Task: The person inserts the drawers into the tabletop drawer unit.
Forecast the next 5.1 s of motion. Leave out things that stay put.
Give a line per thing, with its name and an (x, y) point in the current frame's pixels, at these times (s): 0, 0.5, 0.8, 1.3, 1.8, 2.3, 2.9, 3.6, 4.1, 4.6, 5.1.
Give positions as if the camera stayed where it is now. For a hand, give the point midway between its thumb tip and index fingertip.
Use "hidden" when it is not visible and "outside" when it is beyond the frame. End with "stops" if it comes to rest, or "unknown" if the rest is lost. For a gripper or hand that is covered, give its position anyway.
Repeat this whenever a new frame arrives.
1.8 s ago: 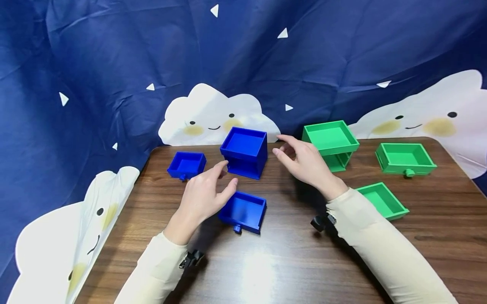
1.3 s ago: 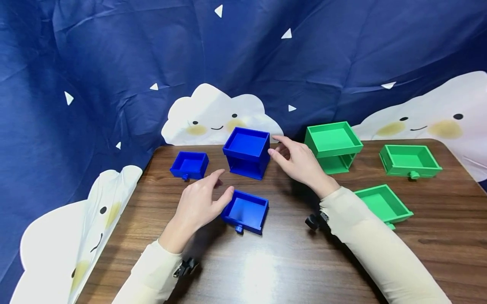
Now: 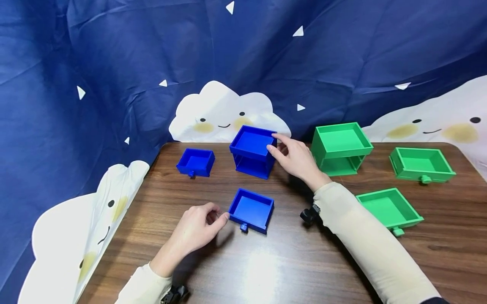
small blue plastic drawer: (251, 210) (251, 210) (251, 210) (251, 210) (250, 210) (250, 210) (247, 205) (241, 192) (241, 185) (242, 182) (245, 180)
left hand: (231, 215) (242, 230) (247, 231) (252, 233) (254, 230) (254, 229) (250, 221) (244, 208) (244, 200) (246, 197) (248, 194)

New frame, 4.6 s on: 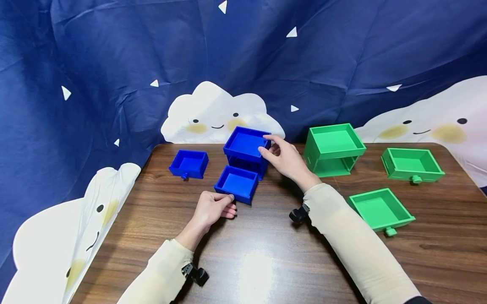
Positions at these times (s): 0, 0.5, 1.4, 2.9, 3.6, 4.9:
small blue plastic drawer: (237, 184) (239, 182) (240, 180) (243, 174) (245, 172) (246, 169)
left hand: (240, 198) (242, 196) (244, 196) (248, 184) (251, 179) (249, 175)

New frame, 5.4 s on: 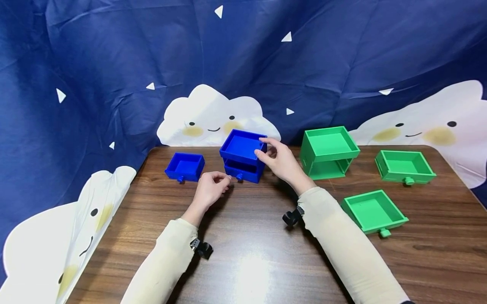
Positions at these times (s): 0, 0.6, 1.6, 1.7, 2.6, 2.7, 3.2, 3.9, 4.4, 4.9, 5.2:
left hand: (236, 178) (230, 177) (209, 178) (206, 177) (193, 178) (193, 178) (188, 177) (186, 178) (188, 179) stops

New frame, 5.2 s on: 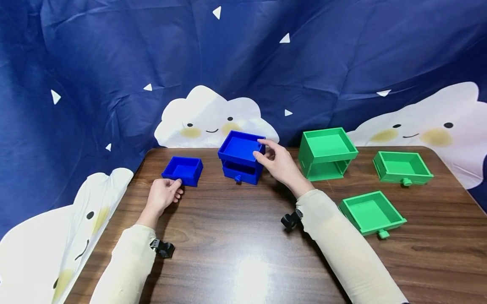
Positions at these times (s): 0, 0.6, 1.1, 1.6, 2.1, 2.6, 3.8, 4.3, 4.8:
small blue plastic drawer: (183, 171) (180, 171) (179, 172) (183, 173) (187, 173) (192, 174) (204, 177) (207, 178) (212, 177)
left hand: (187, 184) (183, 180) (183, 182) (185, 184) (190, 185) (195, 186) (206, 189) (209, 190) (214, 190)

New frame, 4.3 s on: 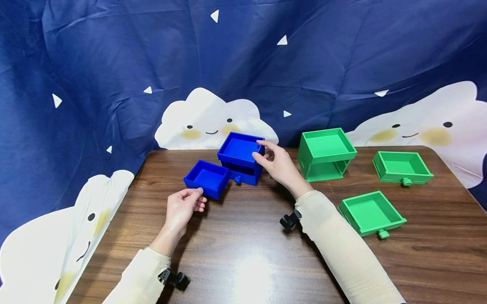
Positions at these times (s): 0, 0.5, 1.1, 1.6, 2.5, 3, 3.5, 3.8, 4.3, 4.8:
small blue plastic drawer: (207, 179) (212, 179) (218, 179) (224, 181) (231, 179) (231, 179) (232, 177) (233, 175) stops
left hand: (209, 191) (214, 191) (220, 192) (226, 194) (234, 192) (236, 192) (237, 189) (239, 186) (240, 182) (241, 181)

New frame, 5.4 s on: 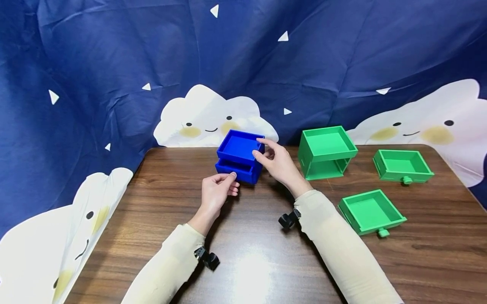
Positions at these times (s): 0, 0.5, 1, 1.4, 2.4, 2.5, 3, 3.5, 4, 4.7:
left hand: (242, 175) (244, 173) (246, 170) (246, 169) (246, 170) (246, 171) (243, 175) (244, 174) (253, 176) (270, 173)
right hand: (260, 146) (260, 146) (260, 146) (260, 146) (260, 146) (261, 146) (266, 149) (276, 152) (282, 156) (294, 159)

